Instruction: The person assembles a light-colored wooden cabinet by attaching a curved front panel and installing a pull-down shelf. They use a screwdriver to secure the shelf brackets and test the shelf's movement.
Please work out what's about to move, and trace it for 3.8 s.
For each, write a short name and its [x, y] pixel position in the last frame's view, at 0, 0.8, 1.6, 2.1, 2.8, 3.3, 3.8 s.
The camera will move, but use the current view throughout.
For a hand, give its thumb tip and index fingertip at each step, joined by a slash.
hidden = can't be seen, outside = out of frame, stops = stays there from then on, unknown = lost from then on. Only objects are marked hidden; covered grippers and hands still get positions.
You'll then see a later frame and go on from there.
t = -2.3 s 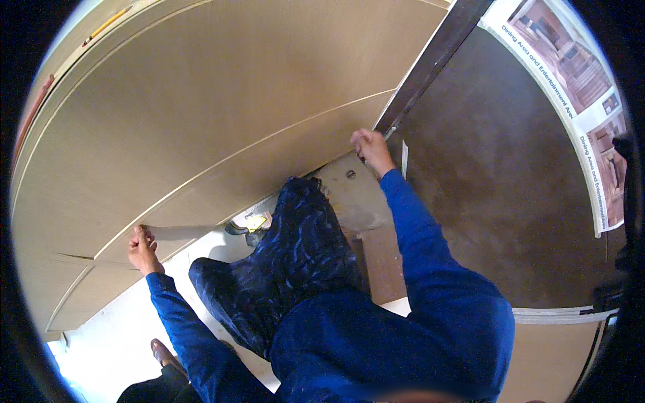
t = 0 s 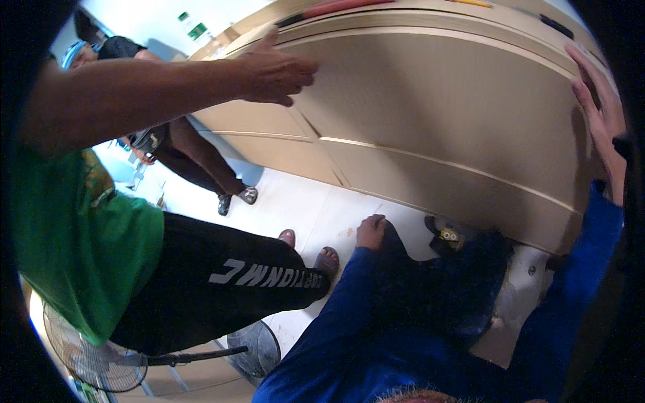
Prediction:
light wooden pull-down cabinet door with shelf: hidden [507, 115] [505, 116] [492, 123] [443, 100] [434, 100] [447, 110]
left hand: [384, 219]/[381, 217] [369, 213]/[368, 211] [462, 164]/[464, 135] [512, 79]/[499, 53] [513, 120]/[508, 88] [494, 51]/outside [476, 81]/[444, 31]

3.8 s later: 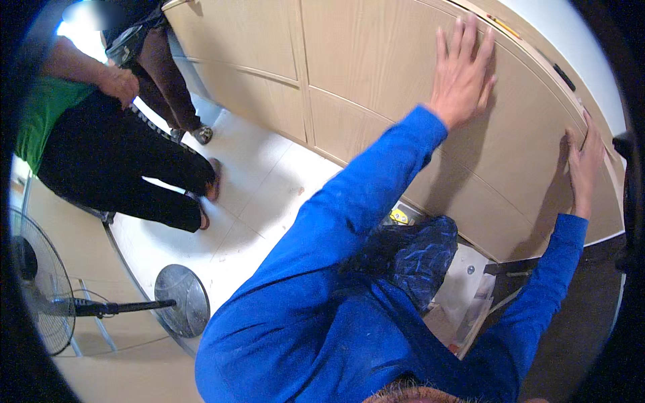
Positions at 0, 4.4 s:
left hand: [489, 87]/[482, 39] [395, 131]/[397, 146]
right hand: [570, 127]/[587, 110] [583, 123]/[584, 115]

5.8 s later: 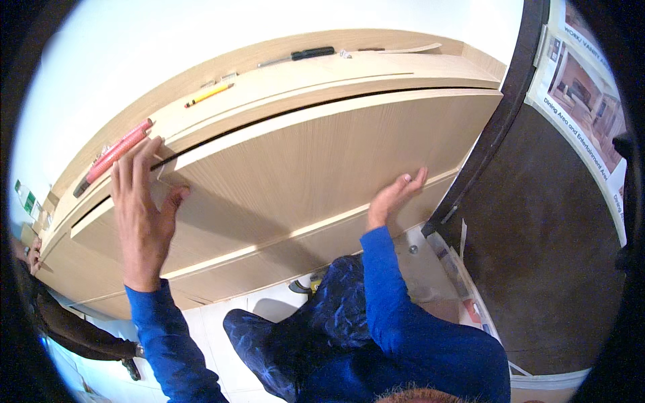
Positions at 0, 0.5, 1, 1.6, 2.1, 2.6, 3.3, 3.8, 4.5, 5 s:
light wooden pull-down cabinet door with shelf: [292, 176] [286, 179] [281, 179] [265, 196] [258, 205] [253, 228] [252, 236] [271, 229] [284, 216] [266, 216]
black-handled screwdriver: [300, 55] [300, 55] [300, 55] [300, 55] [300, 55] [300, 55] [300, 55] [300, 55] [300, 55] [277, 41]
left hand: [180, 194]/[157, 137] [192, 195]/[175, 163] [187, 187]/[176, 162] [191, 193]/[183, 174] [199, 204]/[189, 187] [220, 265]/[216, 248] [233, 284]/[229, 271] [236, 286]/[232, 272] [206, 288]/[204, 273] [211, 290]/[205, 268]
right hand: [411, 175]/[425, 169] [332, 137]/[348, 98] [332, 135]/[358, 103] [350, 136]/[373, 111] [367, 146]/[386, 123] [401, 201]/[405, 185] [380, 232]/[369, 218] [304, 224]/[309, 200] [301, 22]/[296, 21] [307, 33]/[295, 24]

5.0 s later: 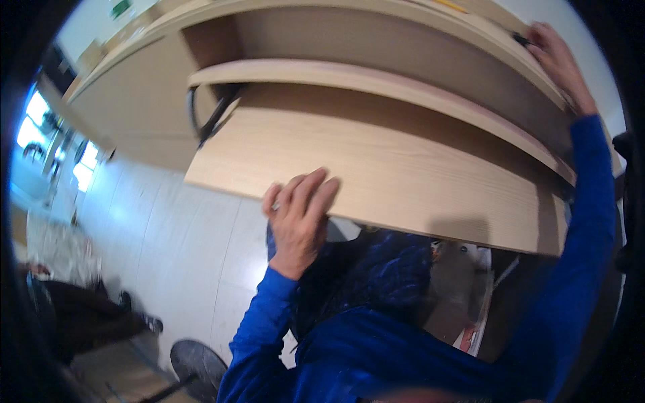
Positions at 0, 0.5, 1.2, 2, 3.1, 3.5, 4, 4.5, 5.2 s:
light wooden pull-down cabinet door with shelf: [378, 156] [360, 164] [330, 159] [319, 152] [303, 148] [316, 146] [317, 145] [322, 148] [312, 156]
black-handled screwdriver: [519, 39] [503, 19] [255, 102] [252, 101] [250, 103] [248, 102] [242, 102] [248, 99] [246, 96]
left hand: [317, 205]/[332, 181] [324, 211]/[336, 183] [333, 190]/[337, 177] [331, 197]/[335, 181] [339, 213]/[333, 182] [336, 219]/[329, 183] [334, 213]/[327, 180] [336, 217]/[331, 179] [325, 206]/[317, 176]
right hand: [532, 49]/[526, 33] [526, 59]/[521, 36] [266, 102]/[266, 97] [260, 101]/[259, 87] [253, 106]/[250, 100] [249, 106]/[248, 101] [247, 104]/[246, 101] stops

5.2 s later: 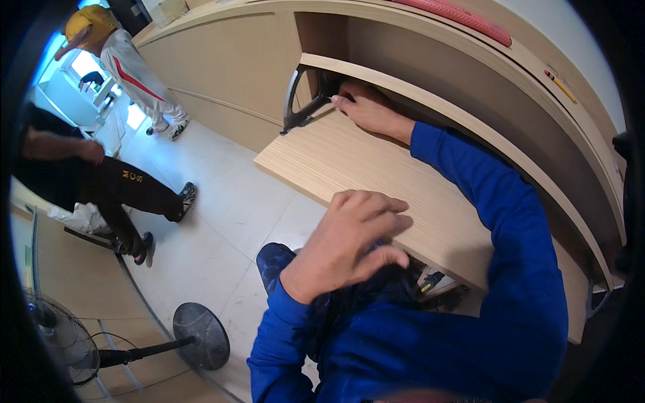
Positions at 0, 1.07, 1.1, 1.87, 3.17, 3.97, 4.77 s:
black-handled screwdriver: [341, 98] [376, 113] [378, 113] [357, 108] [356, 99] [374, 107] [381, 104]
left hand: [406, 250]/[407, 217] [353, 114]/[349, 116] [353, 114]/[349, 116] [291, 194]/[269, 193] [298, 197]/[305, 194] [347, 100]/[350, 95] [360, 108]/[361, 104]
right hand: [335, 101]/[341, 100] [373, 118]/[373, 102] [372, 118]/[370, 100] [366, 115]/[367, 106] [358, 102]/[357, 95] [381, 113]/[380, 100] [384, 108]/[384, 96]

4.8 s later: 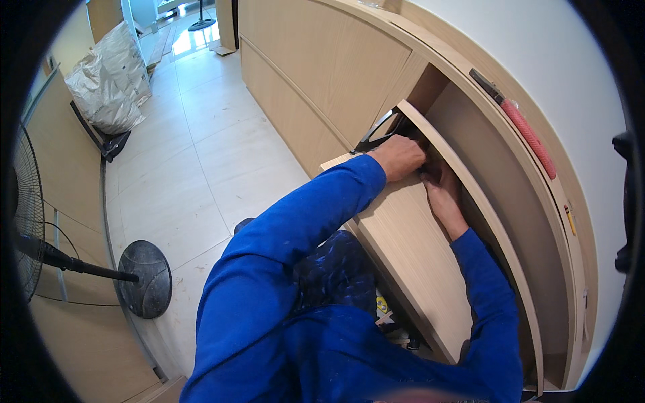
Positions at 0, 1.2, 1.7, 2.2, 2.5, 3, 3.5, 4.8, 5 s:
black-handled screwdriver: [425, 167] [429, 169] [429, 166] [427, 175] [430, 178] [420, 176] [423, 184] [432, 224] [432, 226]
left hand: [409, 161]/[410, 158] [411, 166]/[408, 165] [412, 167]/[414, 162] [409, 170]/[413, 168] [414, 175]/[414, 174] [401, 166]/[402, 159] [392, 154]/[397, 150] [390, 3]/[393, 3] [386, 15]/[389, 16]
right hand: [426, 172]/[431, 161] [425, 174]/[428, 162] [422, 181]/[429, 161] [424, 181]/[432, 161] [426, 188]/[435, 166] [430, 188]/[435, 178] [434, 200]/[437, 191] [444, 239]/[449, 230] [445, 243]/[447, 234]

